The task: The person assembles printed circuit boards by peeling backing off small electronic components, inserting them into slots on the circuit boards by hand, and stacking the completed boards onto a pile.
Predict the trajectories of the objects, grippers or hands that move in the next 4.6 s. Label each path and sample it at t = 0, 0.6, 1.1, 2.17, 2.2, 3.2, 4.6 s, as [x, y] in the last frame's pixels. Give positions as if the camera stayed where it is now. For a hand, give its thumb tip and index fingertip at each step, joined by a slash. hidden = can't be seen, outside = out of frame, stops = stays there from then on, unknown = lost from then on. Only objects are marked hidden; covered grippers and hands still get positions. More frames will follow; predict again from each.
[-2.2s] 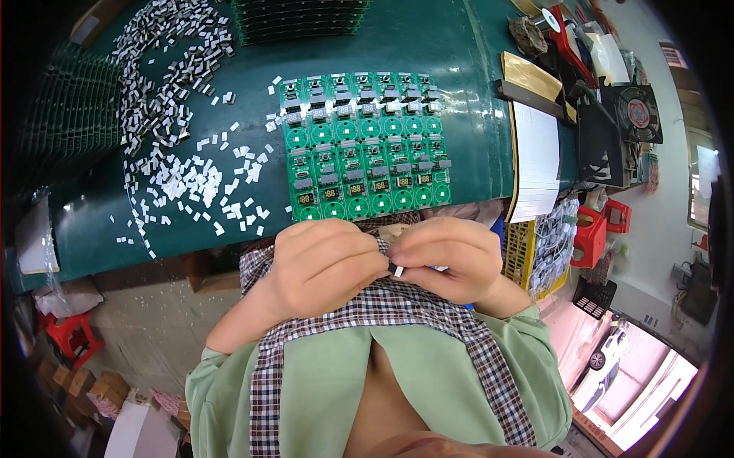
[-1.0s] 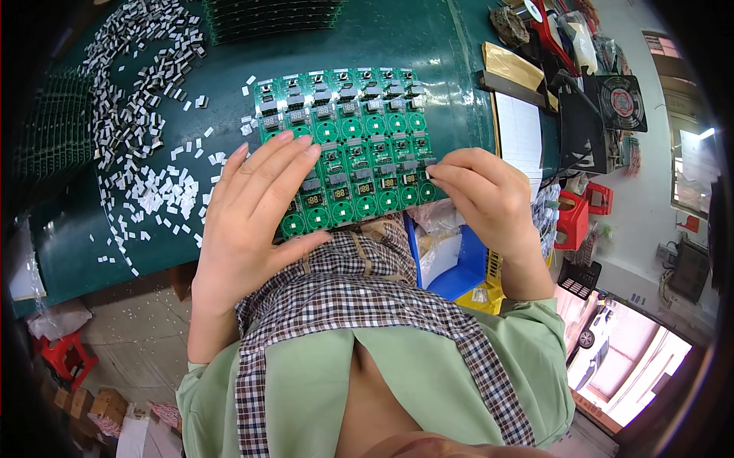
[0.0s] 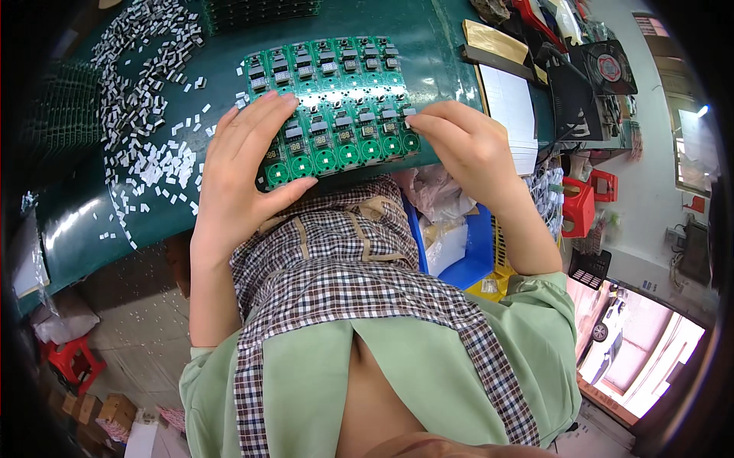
small black and white component: [408, 123] [373, 130] [372, 131] hidden hidden hidden hidden
right hand: [434, 136]/[417, 119] [391, 141]/[387, 128] [396, 140]/[388, 125] unknown

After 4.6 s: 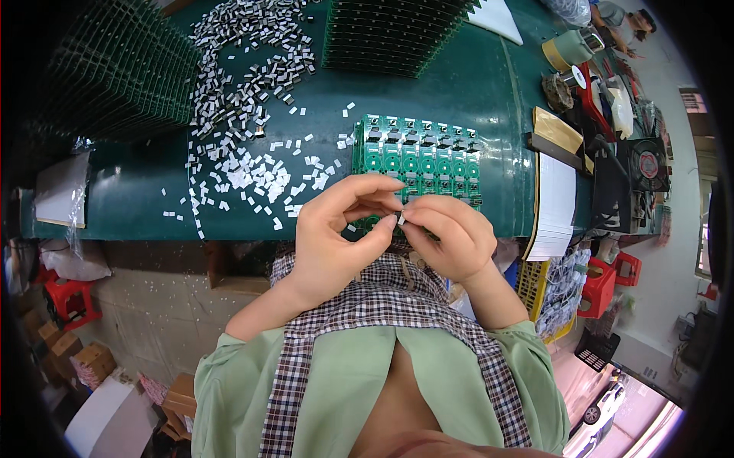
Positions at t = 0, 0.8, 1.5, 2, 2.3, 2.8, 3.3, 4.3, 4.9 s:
small black and white component: [400, 218] [410, 222] [398, 231] [377, 205] [398, 181] [416, 172] [379, 147] [379, 148] hidden
small black and white component: hidden hidden hidden hidden hidden hidden hidden [308, 147] [374, 198]
left hand: [389, 223]/[397, 182] [395, 225]/[394, 216] [386, 232]/[384, 222] [366, 211]/[365, 198] [340, 194]/[339, 187] [284, 154]/[275, 123] [288, 153]/[282, 146] [298, 160]/[298, 143] [361, 203]/[357, 193]
right hand: [405, 218]/[411, 211] [407, 225]/[416, 212] [386, 239]/[388, 222] [376, 214]/[387, 198] [397, 190]/[398, 175] [417, 180]/[416, 165] [391, 155]/[388, 145] [395, 165]/[384, 146] [376, 208]/[375, 189]

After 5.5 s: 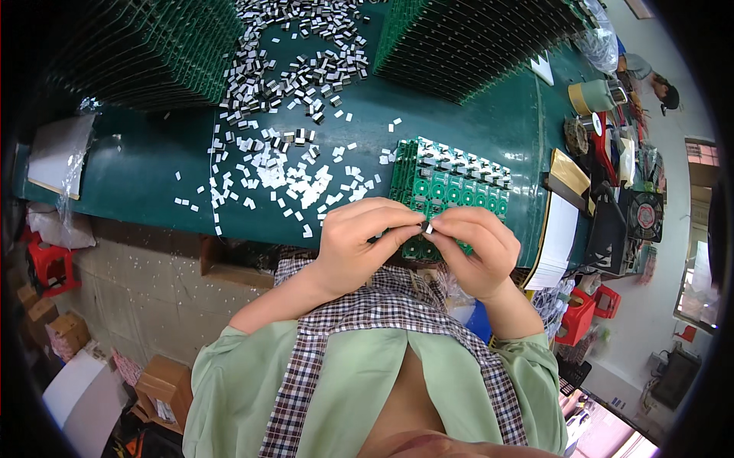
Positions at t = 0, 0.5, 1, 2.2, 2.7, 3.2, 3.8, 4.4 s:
small black and white component: [427, 228] [442, 174] [440, 174] [439, 178] hidden hidden hidden hidden
small black and white component: hidden hidden [335, 159] [373, 182] [395, 195] [428, 223] [430, 235] [429, 224]
left hand: [412, 229]/[416, 216] [321, 162]/[317, 147] [328, 169]/[331, 154] [365, 193]/[369, 175] [385, 206]/[387, 175] [413, 226]/[416, 217] [418, 240]/[418, 233] [417, 228]/[420, 215]
right hand: [428, 232]/[436, 221] [458, 188]/[452, 172] [455, 185]/[448, 172] [456, 194]/[448, 176] [416, 219]/[425, 187] [426, 228]/[437, 216] [427, 247]/[433, 229] [431, 233]/[442, 221]

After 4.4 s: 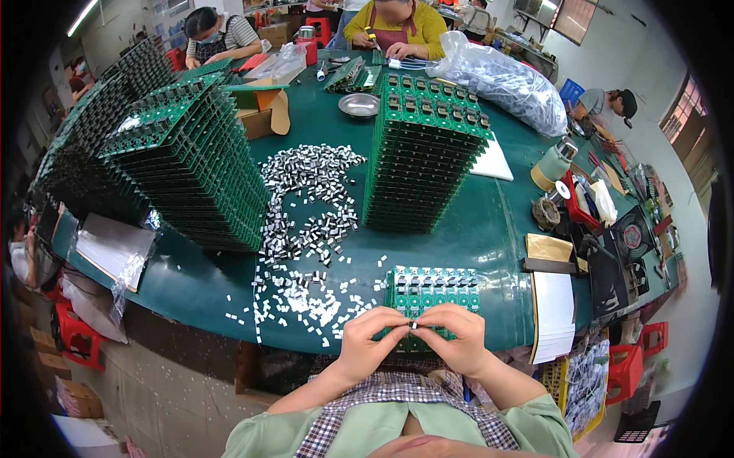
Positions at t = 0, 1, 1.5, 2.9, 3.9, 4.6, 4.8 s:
small black and white component: [413, 325] [451, 291] [435, 290] hidden hidden hidden hidden
small black and white component: hidden hidden [316, 285] [405, 329] [409, 324] stops
left hand: [405, 330]/[405, 320] [305, 287]/[302, 281] [310, 290]/[309, 280] [395, 327]/[394, 324] [401, 328]/[403, 317] stops
right hand: [416, 332]/[420, 320] [458, 295]/[457, 286] [444, 293]/[441, 286] [406, 337]/[409, 321] [412, 329]/[415, 317] stops

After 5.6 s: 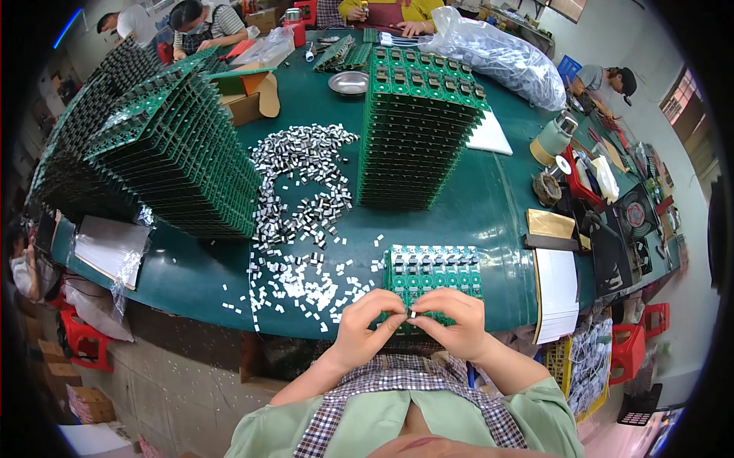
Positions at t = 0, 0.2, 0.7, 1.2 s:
small black and white component: [412, 314] [410, 316] [445, 277] [443, 269]
left hand: [404, 320]/[403, 310] [401, 319]/[403, 309] [374, 298]/[374, 289] [317, 263]/[317, 249]
right hand: [413, 320]/[416, 308] [412, 323]/[416, 312] [444, 285]/[444, 272] [450, 272]/[449, 266]

